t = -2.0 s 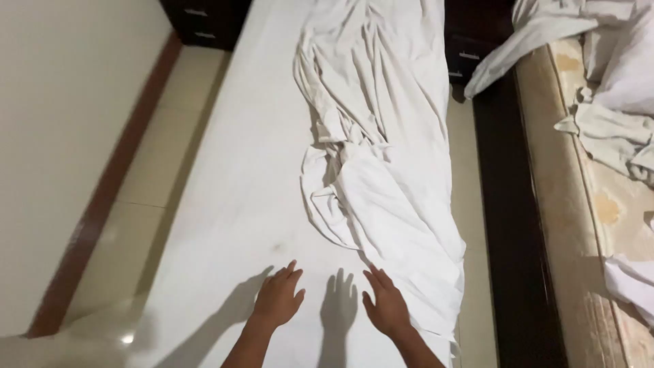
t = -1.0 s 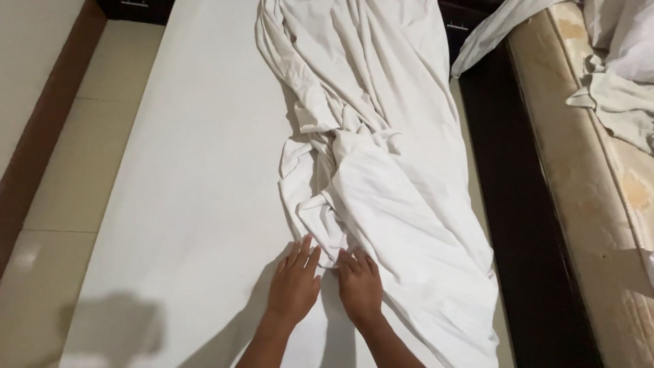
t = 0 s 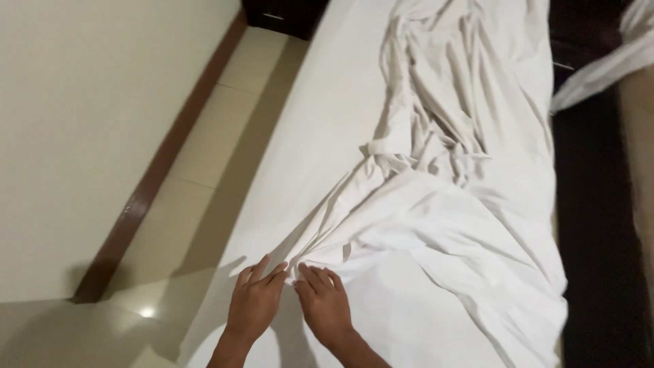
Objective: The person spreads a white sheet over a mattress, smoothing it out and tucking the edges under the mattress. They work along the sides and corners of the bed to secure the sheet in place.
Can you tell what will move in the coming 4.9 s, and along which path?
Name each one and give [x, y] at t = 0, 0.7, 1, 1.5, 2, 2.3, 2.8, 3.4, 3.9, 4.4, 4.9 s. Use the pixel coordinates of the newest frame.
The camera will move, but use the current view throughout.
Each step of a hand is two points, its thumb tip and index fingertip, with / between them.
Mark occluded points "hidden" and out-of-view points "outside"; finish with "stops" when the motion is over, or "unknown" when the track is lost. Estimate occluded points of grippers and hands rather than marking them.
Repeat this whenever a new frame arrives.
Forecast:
crumpled white flat sheet: [455, 174] [427, 163] [429, 165] [425, 178] stops
left hand: [278, 284]/[282, 276] [215, 320]/[216, 297] [226, 308]/[224, 283] [261, 296]/[268, 260] [246, 328]/[261, 277] outside/[224, 323] outside outside outside [70, 88]/[92, 49] [162, 3]/outside
right hand: [302, 291]/[300, 283] [242, 315]/[238, 298] [306, 309]/[305, 282] [429, 348]/[447, 311] outside outside outside outside [207, 345]/[240, 316] [257, 179]/[289, 140] [309, 103]/[340, 71]

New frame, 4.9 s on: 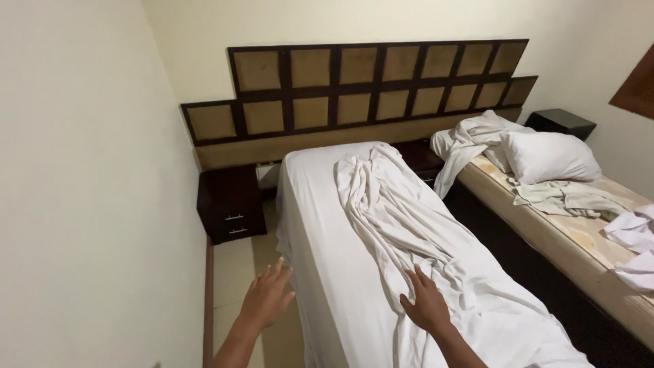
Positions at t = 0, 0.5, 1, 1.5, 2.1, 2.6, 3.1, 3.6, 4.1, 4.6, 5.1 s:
crumpled white flat sheet: [434, 258] [434, 258] [434, 258] [434, 258] [434, 258] [434, 258] [434, 258] [423, 248] [405, 222] [406, 230] [409, 241]
left hand: [292, 294]/[288, 269] [281, 239]/[282, 222] [278, 200]/[281, 186] [303, 171]/[307, 163] [318, 170]/[323, 164] [330, 182]/[335, 178] [351, 201]/[361, 202] [354, 208]/[359, 211] [334, 168]/[341, 169] [315, 174]/[324, 170] [321, 163]/[326, 157]
right hand: [401, 297]/[408, 270] [379, 257]/[386, 234] [359, 229]/[368, 210] [360, 204]/[369, 191] [365, 199]/[374, 190] [360, 210]/[370, 204] [348, 218]/[368, 216] [356, 219]/[362, 214] [337, 180]/[342, 172] [318, 178]/[327, 173] [336, 183]/[347, 176]

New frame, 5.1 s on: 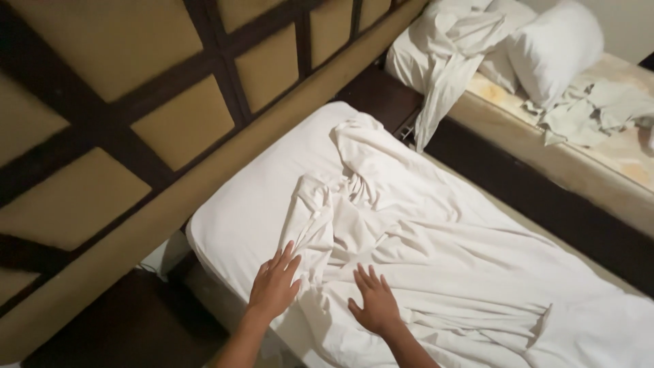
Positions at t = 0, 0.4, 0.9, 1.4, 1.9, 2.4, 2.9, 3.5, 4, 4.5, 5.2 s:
crumpled white flat sheet: [450, 271] [450, 271] [450, 271] [450, 271] [433, 271] [437, 268] [442, 266] [465, 287] [465, 293] [463, 290] [456, 280]
left hand: [299, 281]/[297, 257] [298, 280]/[296, 253] [287, 249]/[288, 229] [284, 231]/[289, 215] [293, 232]/[298, 217] [295, 230]/[300, 216] [291, 225]/[301, 219] [308, 258]/[308, 258] [295, 278]/[292, 271] [300, 275]/[299, 259] [303, 265]/[304, 249]
right hand: [350, 302]/[356, 270] [373, 294]/[381, 262] [358, 266]/[371, 241] [326, 235]/[343, 219] [323, 218]/[326, 215] [326, 217]/[328, 215] [295, 238]/[294, 232] [294, 300]/[292, 293] [333, 302]/[333, 283] [328, 287]/[327, 265] [326, 273]/[325, 260]

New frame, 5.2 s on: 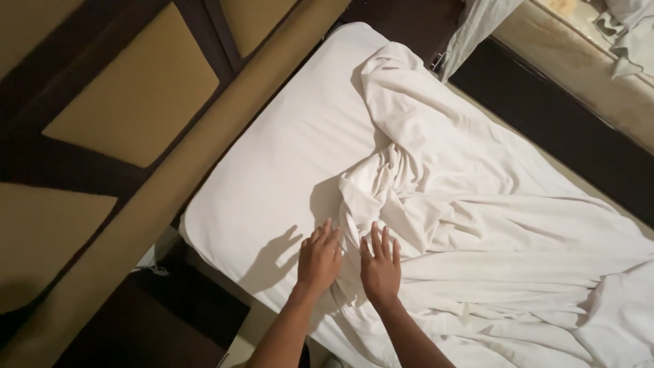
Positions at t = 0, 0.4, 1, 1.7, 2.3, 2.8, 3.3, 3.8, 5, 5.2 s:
crumpled white flat sheet: [496, 235] [517, 247] [603, 351] outside outside outside outside outside [635, 361] outside
left hand: [338, 248]/[337, 229] [362, 252]/[368, 232] [426, 310]/[438, 288] [437, 322]/[458, 310] outside outside outside/[464, 367] outside outside outside
right hand: [366, 255]/[364, 239] [367, 266]/[364, 245] [454, 363]/[458, 341] outside [444, 327]/[437, 315] outside/[431, 360] outside/[490, 362] [468, 342]/[459, 321] [546, 316]/[551, 317] [492, 324]/[498, 308]

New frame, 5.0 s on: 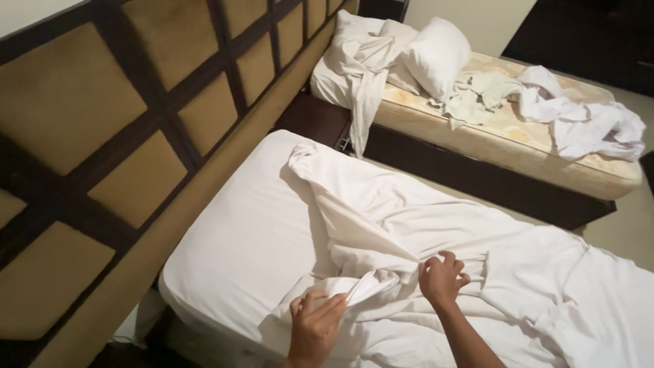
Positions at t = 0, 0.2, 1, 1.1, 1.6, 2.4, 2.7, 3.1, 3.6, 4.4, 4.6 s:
crumpled white flat sheet: [450, 261] [447, 259] [443, 261] [445, 262] [444, 263] [446, 275] [452, 276] [452, 277] stops
left hand: [339, 312]/[345, 301] [341, 315]/[348, 302] [336, 291]/[326, 272] [333, 286]/[331, 276] [319, 306]/[324, 297] [354, 303]/[347, 291] [363, 296]/[357, 298] [357, 298]/[355, 297] [339, 315]/[338, 309] [323, 319]/[317, 310] [332, 311]/[323, 292]
right hand: [421, 267]/[425, 268] [389, 282]/[389, 270] [350, 279]/[338, 267] [348, 283]/[337, 270] [338, 285]/[331, 276] [371, 284]/[371, 279] [377, 292]/[376, 287] [370, 302]/[369, 295] [343, 309]/[329, 300] [345, 278]/[341, 272] [343, 286]/[343, 279]

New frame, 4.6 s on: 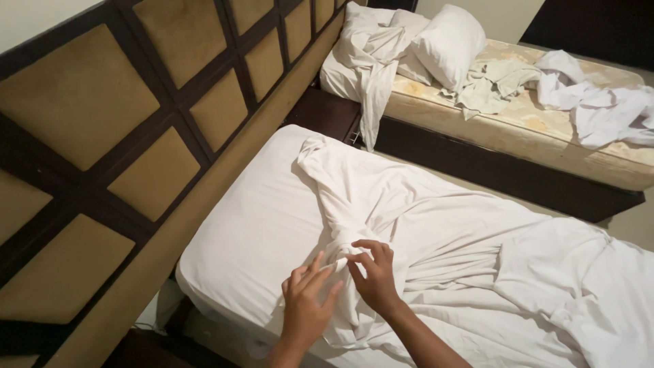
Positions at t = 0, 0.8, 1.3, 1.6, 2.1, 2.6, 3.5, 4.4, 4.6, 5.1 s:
left hand: [340, 286]/[331, 269] [319, 313]/[324, 309] [320, 326]/[325, 318] [328, 298]/[328, 289] [345, 274]/[353, 259] [343, 269]/[344, 260] [357, 282]/[348, 262] [343, 265]/[342, 259] [337, 262]/[339, 256] [348, 264]/[355, 243]
right hand: [351, 264]/[351, 257] [337, 301]/[325, 291] [354, 254]/[339, 242] [369, 249]/[348, 233] [379, 272]/[364, 257] [344, 294]/[349, 262] [358, 271]/[357, 258] [362, 271]/[361, 261] [366, 273]/[366, 262] [359, 273]/[354, 260]

